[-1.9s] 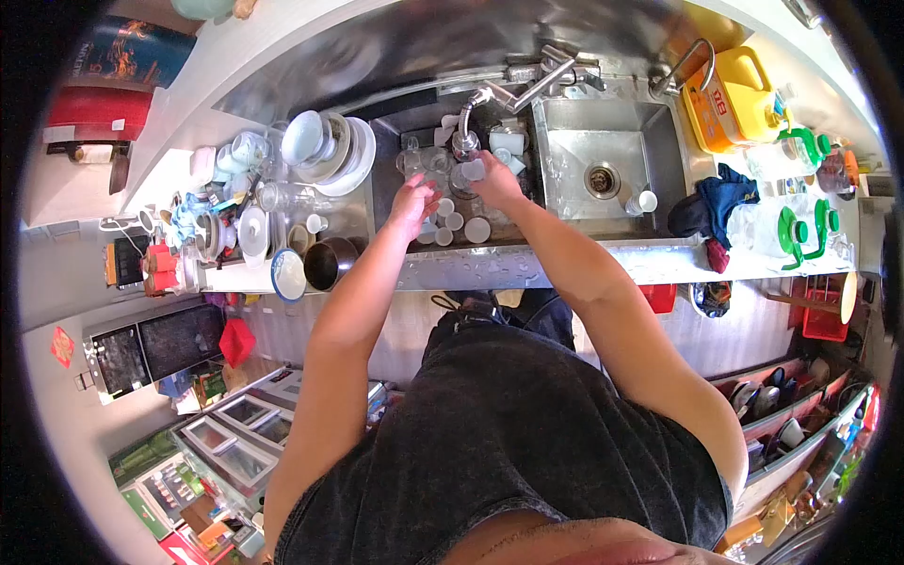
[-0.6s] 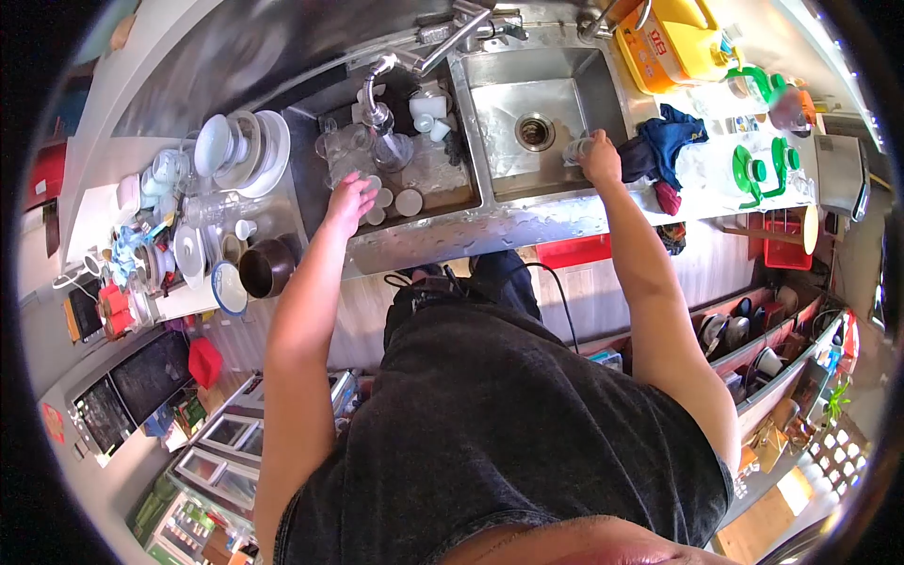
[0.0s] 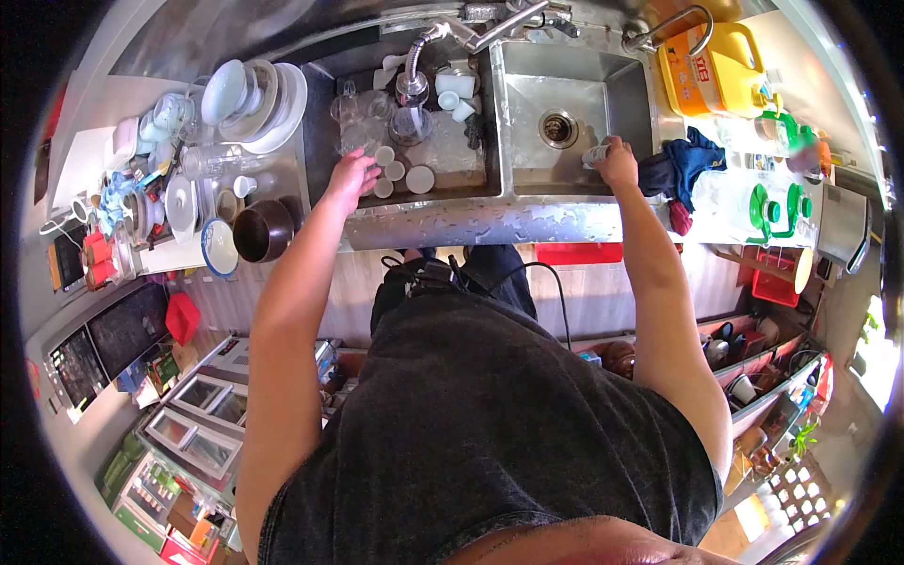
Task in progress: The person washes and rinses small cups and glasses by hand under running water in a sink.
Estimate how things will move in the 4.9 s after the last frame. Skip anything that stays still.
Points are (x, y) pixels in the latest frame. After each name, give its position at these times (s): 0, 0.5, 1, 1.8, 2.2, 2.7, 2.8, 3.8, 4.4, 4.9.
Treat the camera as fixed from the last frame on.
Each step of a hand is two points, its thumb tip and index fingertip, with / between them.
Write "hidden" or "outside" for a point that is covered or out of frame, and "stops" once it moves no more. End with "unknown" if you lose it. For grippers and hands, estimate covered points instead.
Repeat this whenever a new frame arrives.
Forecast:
small white cup: (599, 153) (600, 153) (610, 110) (597, 105) stops
small white cup: (394, 171) (394, 171) (394, 171) (394, 171) (396, 168) (419, 114) (426, 114) (426, 116) (419, 119) (422, 104)
left hand: (369, 159)/(363, 150) (375, 158)/(367, 151) (375, 155)/(370, 148) (376, 172)/(370, 168) (388, 168)/(384, 165) (420, 121)/(422, 131) (422, 121)/(427, 129) (433, 122)/(438, 131) (412, 124)/(413, 121) (419, 110)/(419, 105)
right hand: (599, 160)/(611, 139) (602, 161)/(610, 143) (606, 116)/(617, 96) (546, 97)/(563, 66) (423, 170)/(426, 149) (434, 107)/(423, 110) (435, 106)/(434, 116) (423, 104)/(427, 113) (423, 111)/(428, 126) (429, 107)/(429, 114)

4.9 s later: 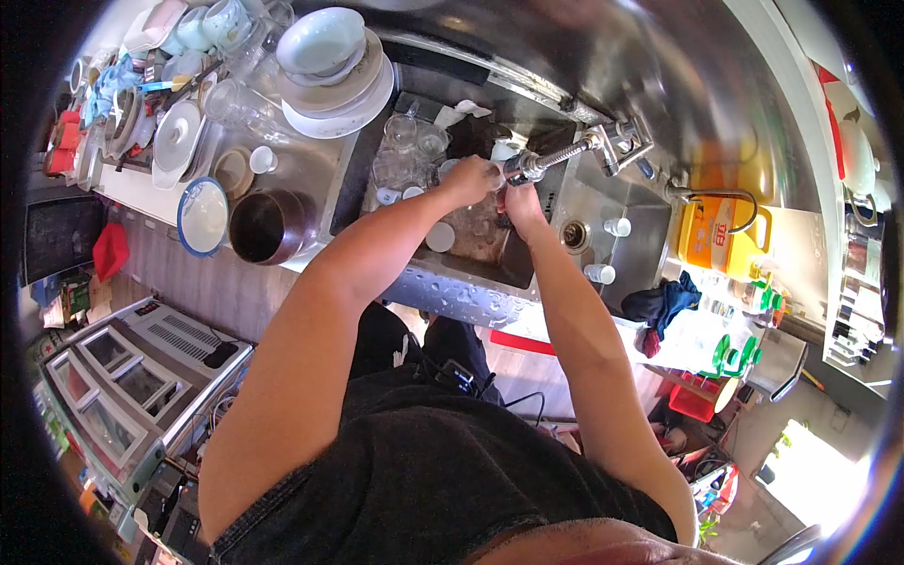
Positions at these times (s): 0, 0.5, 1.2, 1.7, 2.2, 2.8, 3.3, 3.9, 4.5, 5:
small white cup: (500, 175) (499, 181) (495, 195) (486, 167) (492, 185) (493, 188) (500, 181) (512, 190) stops
left hand: (497, 180)/(496, 173) (497, 190)/(490, 180) (487, 189)/(486, 184) (480, 166)/(478, 156) (492, 186)/(494, 169) (497, 168)/(502, 184) (484, 165)/(494, 172) (445, 170)/(440, 174) (462, 163)/(455, 169) (459, 169)/(454, 173)
right hand: (501, 179)/(496, 185) (503, 173)/(499, 190) (496, 183)/(498, 198) (496, 166)/(489, 165) (501, 173)/(490, 167) (506, 178)/(500, 173) (491, 184)/(492, 178) (494, 200)/(518, 177) (516, 170)/(498, 163) (499, 199)/(510, 179)

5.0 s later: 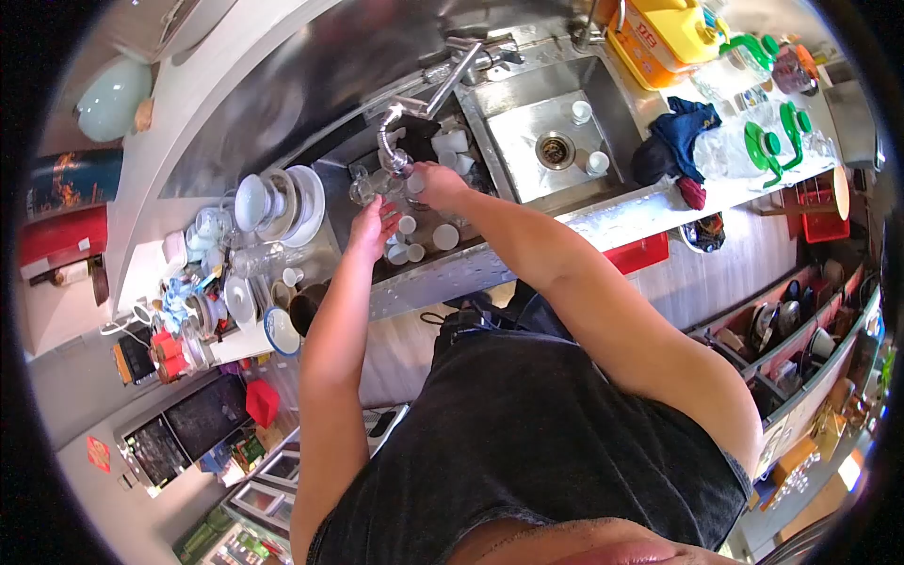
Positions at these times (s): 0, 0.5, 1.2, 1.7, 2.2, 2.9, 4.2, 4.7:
small white cup: (415, 182) (466, 195) (581, 108) stops
small white cup: (415, 253) (415, 253) (415, 253) (415, 253) (415, 253) (426, 182) (431, 187) (419, 180)
left hand: (379, 197)/(387, 198) (390, 196)/(395, 198) (382, 231)/(385, 234) (363, 236)/(368, 238) (335, 247)/(345, 243) (372, 225)/(383, 223) (422, 186)/(422, 188) (419, 188)/(415, 187)
right hand: (416, 192)/(417, 171) (484, 210)/(478, 202) (575, 112)/(580, 94) (569, 116)/(578, 91) (421, 246)/(404, 241) (425, 198)/(425, 173) (418, 170)/(426, 186) (406, 166)/(416, 183)

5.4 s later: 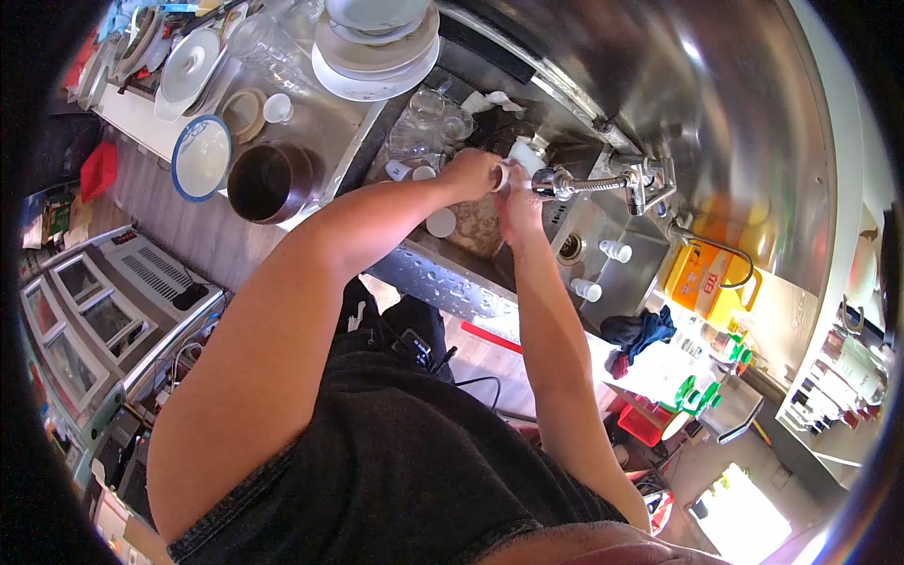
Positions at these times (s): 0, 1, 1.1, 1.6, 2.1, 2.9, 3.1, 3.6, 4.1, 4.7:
small white cup: (503, 178) (510, 179) (503, 192) (500, 197) (518, 183) (513, 184) (518, 192) (515, 185) (504, 195) (523, 220)
left hand: (499, 175)/(498, 175) (513, 186)/(498, 195) (501, 187)/(490, 184) (494, 187)/(485, 180) (479, 194)/(471, 185) (433, 191)/(427, 189) (432, 197)/(426, 194) (439, 195)/(436, 196) (415, 205)/(413, 207) (447, 211)/(444, 211)
right hand: (521, 163)/(506, 161) (526, 169)/(514, 185) (510, 179)/(503, 199) (504, 179)/(496, 199) (533, 172)/(517, 170) (496, 190)/(516, 176) (500, 195)/(519, 185) (530, 175)/(504, 169) (521, 180)/(513, 172) (506, 231)/(517, 219)

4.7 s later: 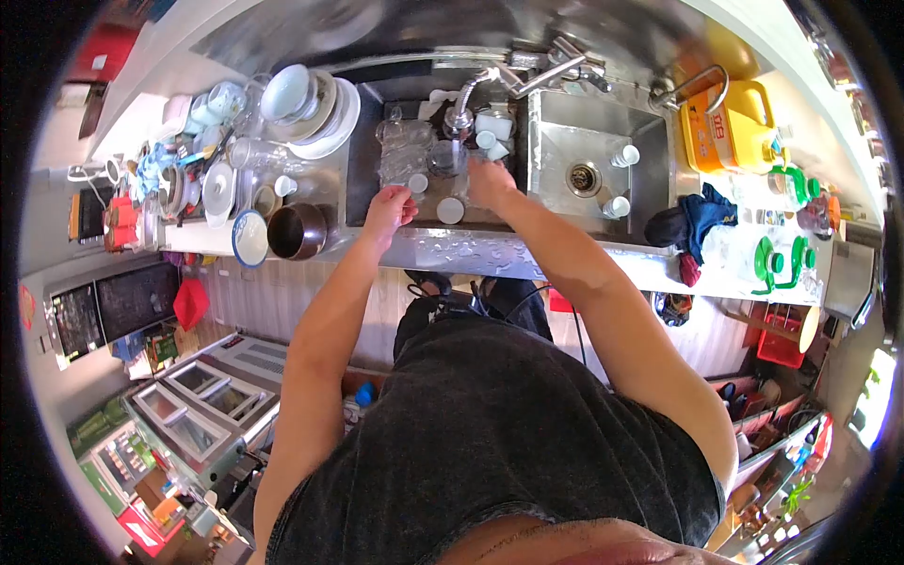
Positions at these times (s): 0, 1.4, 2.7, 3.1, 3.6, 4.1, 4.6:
small white cup: (476, 167) (567, 138) stops
small white cup: (418, 184) (420, 180) (467, 144) (464, 145) (470, 146) (457, 141) (473, 152)
left hand: (407, 190)/(409, 192) (411, 184)/(410, 181) (466, 148)/(467, 161) (461, 153)/(460, 155) (458, 147)/(457, 141) (451, 139)/(452, 145) (464, 153)/(462, 157)
right hand: (473, 183)/(481, 170) (567, 156)/(586, 130) (458, 133)/(464, 143) (455, 128)/(462, 155) (459, 137)/(466, 142) (451, 126)/(455, 138) (461, 127)/(455, 127)

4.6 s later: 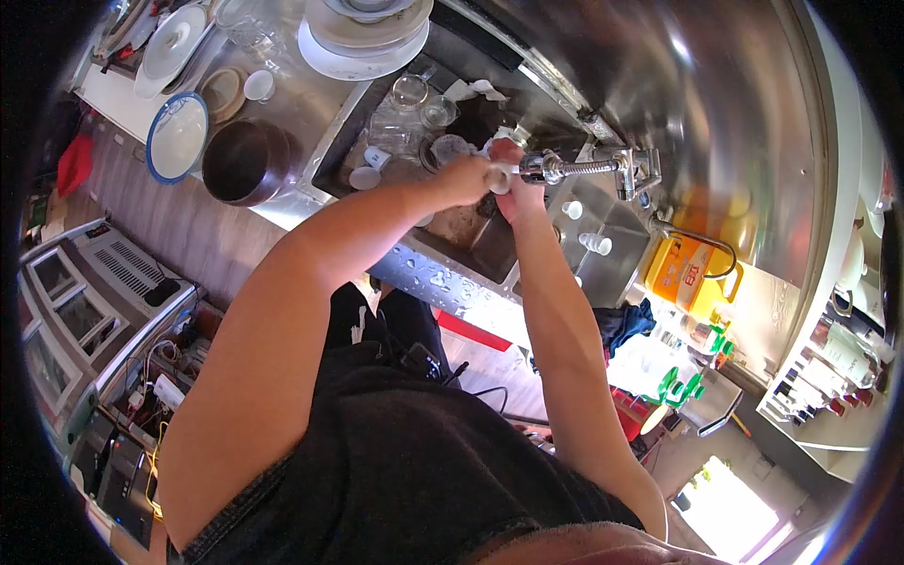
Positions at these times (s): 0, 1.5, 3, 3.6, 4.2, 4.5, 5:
left hand: (493, 178)/(485, 177) (503, 172)/(490, 179) (487, 175)/(490, 165) (486, 169)/(483, 166) (444, 171)/(427, 177) (428, 179)/(417, 186) (427, 186)/(422, 199)
right hand: (514, 153)/(503, 146) (508, 149)/(508, 155) (490, 148)/(484, 162) (506, 154)/(492, 177) (485, 173)/(501, 163) (503, 176)/(509, 170) (524, 160)/(508, 153)

